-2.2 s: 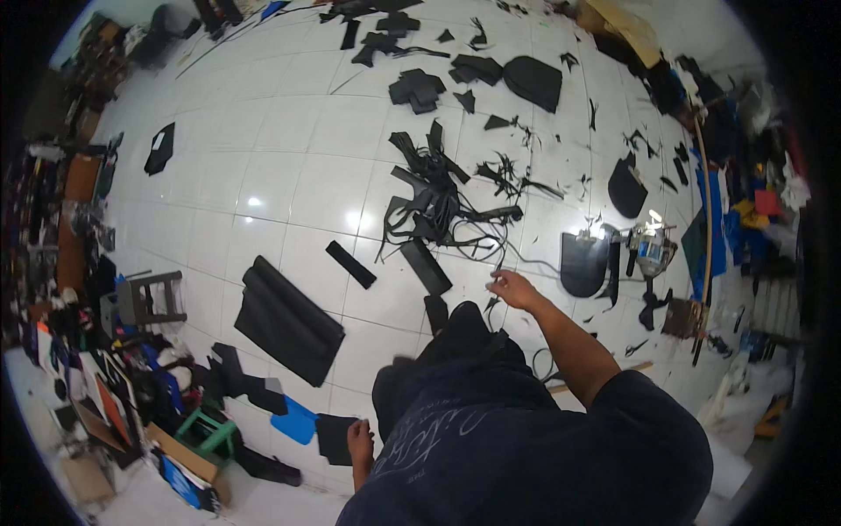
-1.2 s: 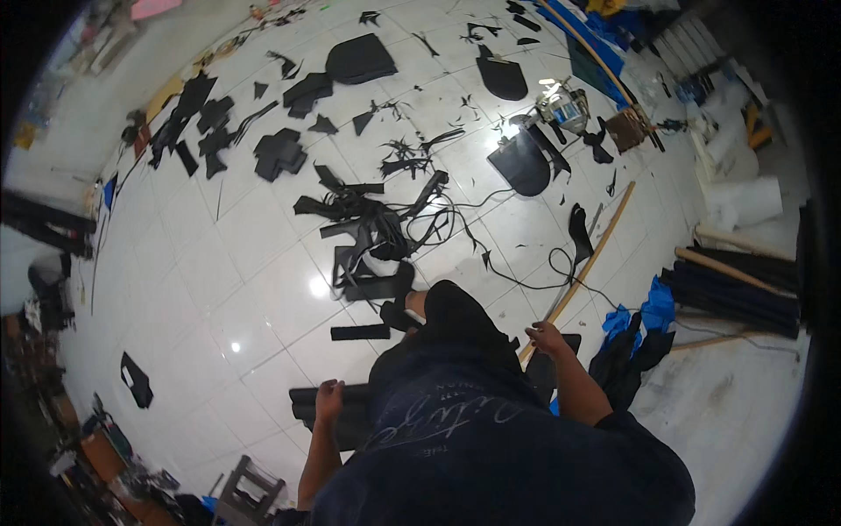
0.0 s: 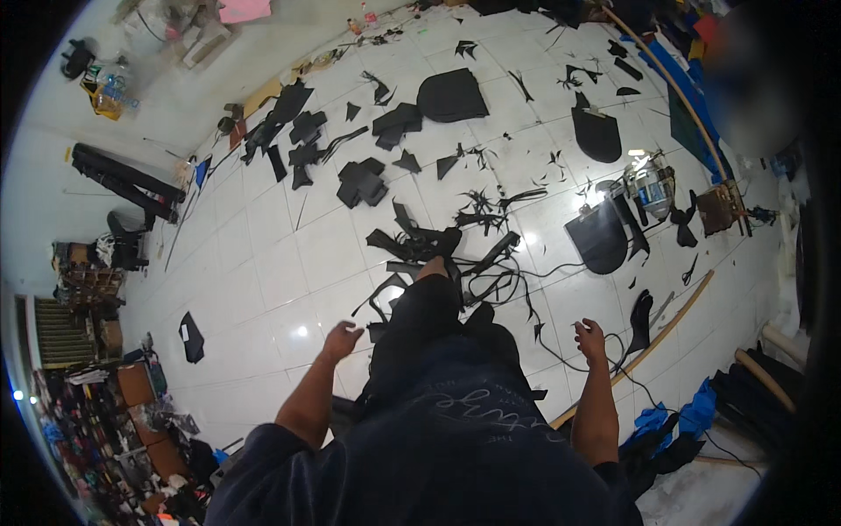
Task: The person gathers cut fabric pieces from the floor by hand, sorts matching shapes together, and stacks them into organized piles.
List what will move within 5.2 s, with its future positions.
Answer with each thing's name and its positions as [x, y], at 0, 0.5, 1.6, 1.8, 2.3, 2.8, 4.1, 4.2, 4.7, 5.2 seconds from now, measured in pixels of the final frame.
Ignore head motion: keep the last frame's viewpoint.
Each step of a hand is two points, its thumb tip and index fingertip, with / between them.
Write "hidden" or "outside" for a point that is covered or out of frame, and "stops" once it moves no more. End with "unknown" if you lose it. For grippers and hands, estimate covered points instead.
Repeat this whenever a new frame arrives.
left hand: [362, 331]/[350, 327] [361, 295]/[352, 289] [323, 175]/[323, 178] [322, 188]/[322, 196] [325, 205]/[321, 212] [393, 140]/[390, 145] [459, 53]/[457, 61] [467, 80]/[459, 84] [509, 118]/[504, 121] [521, 122]/[510, 127]
right hand: [575, 324]/[582, 321] [546, 435]/[541, 439] [475, 338]/[487, 349] [482, 311]/[493, 322] [504, 266]/[518, 274] [541, 274]/[550, 286] [586, 80]/[587, 84] [589, 81]/[589, 84] [591, 126]/[594, 123] [594, 122]/[592, 121]

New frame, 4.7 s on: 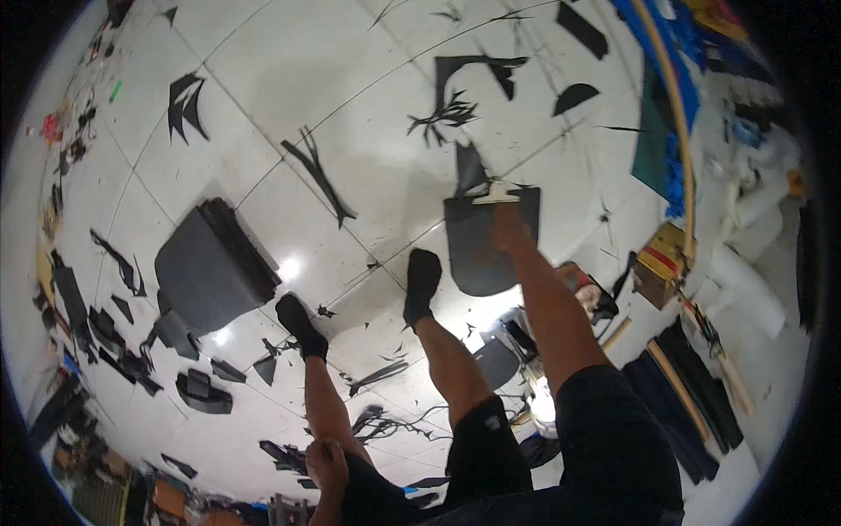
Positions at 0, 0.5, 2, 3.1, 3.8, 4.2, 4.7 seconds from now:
small stack of black fabric triangles: [469, 168] [469, 168] [469, 168] [473, 166] [271, 440] [266, 426] [270, 372]
left hand: [333, 443]/[328, 446] [353, 436]/[338, 436] [329, 428]/[322, 436] [366, 441]/[362, 445] [278, 431]/[294, 422] [277, 416]/[284, 408] [244, 371]/[249, 373]
right hand: [494, 223]/[501, 203] [501, 194]/[497, 181] [365, 174]/[373, 161] [473, 159]/[478, 164] [307, 435]/[298, 419] [291, 418]/[287, 408] [282, 363]/[273, 350]

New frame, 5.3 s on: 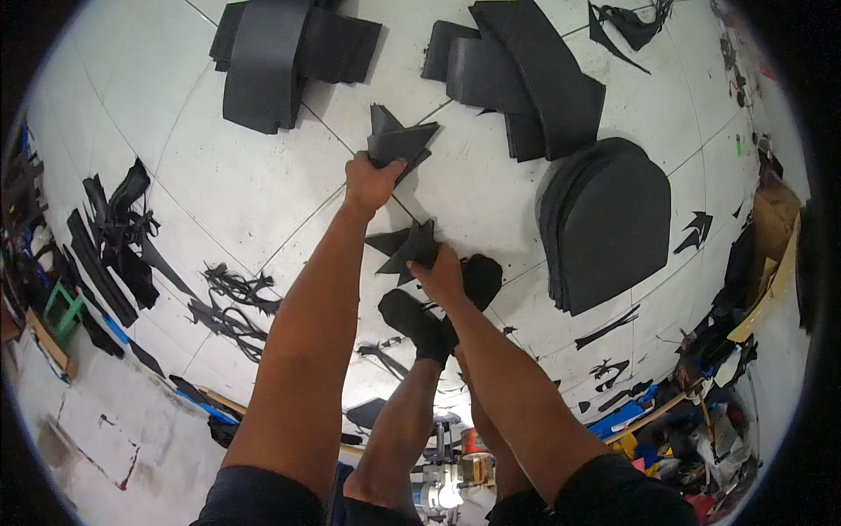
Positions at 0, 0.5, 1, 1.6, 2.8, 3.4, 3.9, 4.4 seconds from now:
small stack of black fabric triangles: [415, 250] [403, 249] [566, 313] hidden hidden outside hidden hidden
flat stack of black fabric triangles: [393, 243] [386, 241] [525, 277] hidden hidden hidden hidden hidden
crossed stack of black fabric triangles: [398, 142] [394, 150] [250, 302] hidden hidden outside stops
left hand: [401, 163]/[376, 165] [409, 164]/[394, 164] [273, 323]/[269, 293] [79, 104]/[105, 89] unknown
right hand: [407, 268]/[429, 250] [404, 257]/[424, 249] [538, 299]/[539, 279] unknown

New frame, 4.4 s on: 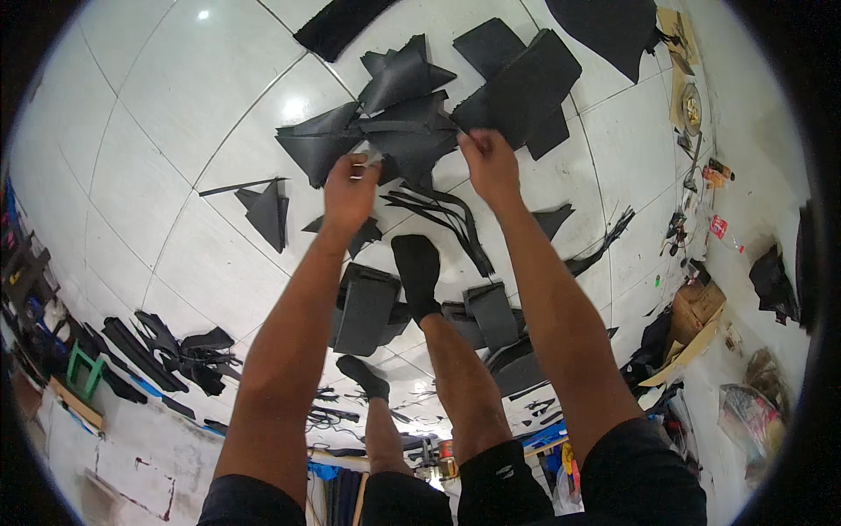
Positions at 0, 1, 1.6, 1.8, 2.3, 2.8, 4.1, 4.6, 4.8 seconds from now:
bundle of larger black fabric triangles: [411, 135] [422, 129] [431, 139] [420, 149] [430, 147] [453, 180] [426, 144] [419, 146] [419, 146]
left hand: [373, 164]/[365, 161] [410, 156]/[390, 151] [411, 163]/[382, 147] [394, 164]/[376, 150] [381, 134]/[373, 135] [394, 138]/[380, 114] [389, 155]/[391, 135] [392, 161]/[385, 144] [339, 244]/[334, 235]
right hand: [465, 139]/[477, 139] [423, 120]/[448, 127] [467, 149]/[464, 147] [446, 157]/[443, 147] [438, 162]/[444, 159] [468, 196]/[473, 179] [439, 159]/[449, 149] [456, 164]/[475, 143] [495, 242]/[509, 225]

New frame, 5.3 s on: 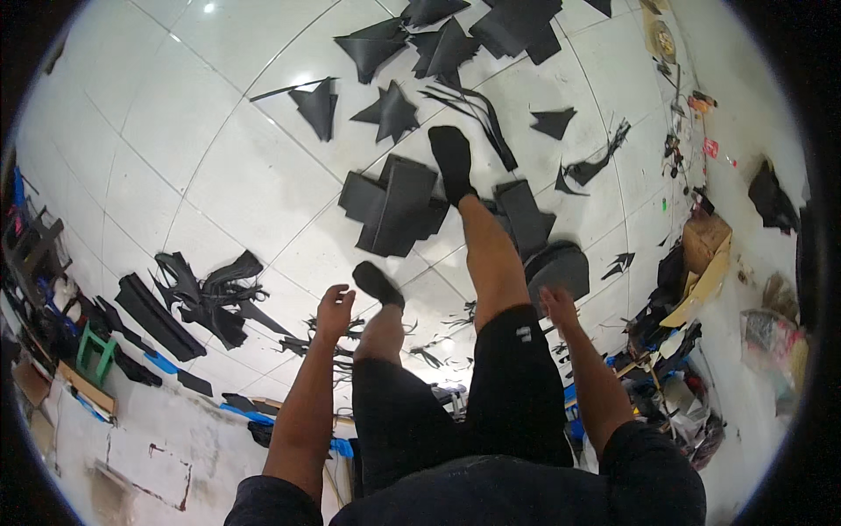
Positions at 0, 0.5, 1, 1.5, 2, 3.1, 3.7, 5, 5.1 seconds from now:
stack of large rounded black panels: [560, 274] [560, 274] [560, 274] [555, 278] [557, 278] [558, 297] [508, 368] [97, 384] [70, 358]
left hand: [349, 294]/[343, 289] [306, 352]/[301, 347] [463, 339]/[452, 326] [535, 267]/[518, 246] [540, 265]/[527, 253] [554, 300]/[537, 283] [477, 390]/[455, 368] [121, 450]/[138, 434] [92, 426]/[110, 411]
right hand: [540, 293]/[538, 300] [486, 399]/[486, 393] [535, 377]/[523, 377] [575, 306]/[553, 295] [575, 305]/[556, 291] [573, 318]/[561, 310] [535, 377]/[535, 363] [60, 368]/[64, 320] [36, 346]/[40, 302]

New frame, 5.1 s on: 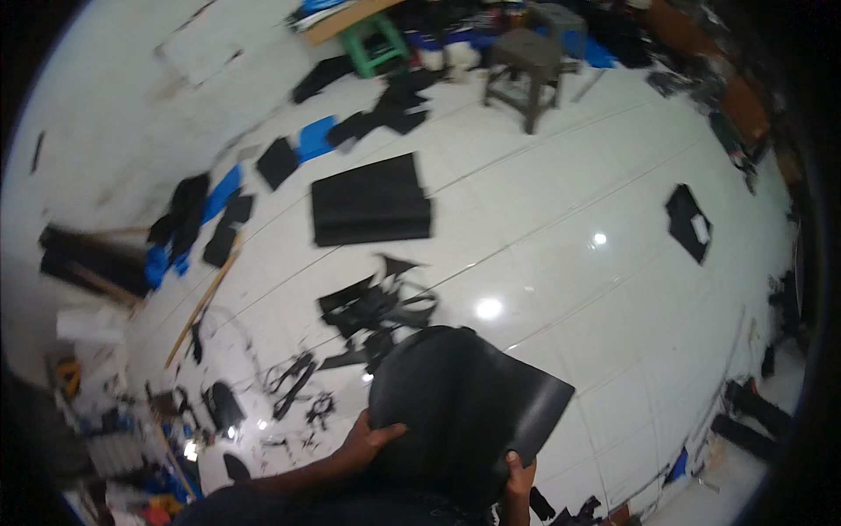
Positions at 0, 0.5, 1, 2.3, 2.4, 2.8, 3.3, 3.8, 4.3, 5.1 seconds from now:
stack of large rounded black panels: [463, 410] [596, 208] [631, 98] [610, 100] [610, 96] [610, 96] [610, 96] [610, 96] [610, 96] hidden
left hand: [401, 429]/[388, 413] [573, 181]/[553, 186] [614, 65]/[604, 75] [593, 84]/[581, 78] [601, 90]/[592, 77] [615, 99]/[608, 85] [612, 92]/[606, 80] [618, 128]/[606, 127] [668, 183]/[658, 197] [711, 350]/[706, 357]
right hand: [508, 451]/[519, 436] [646, 235]/[640, 250] [665, 107]/[665, 128] [639, 114]/[641, 121] [637, 106]/[642, 105] [657, 131]/[650, 123] [655, 140]/[654, 143] [693, 177]/[694, 186] [694, 131]/[692, 134] [648, 184]/[639, 180]

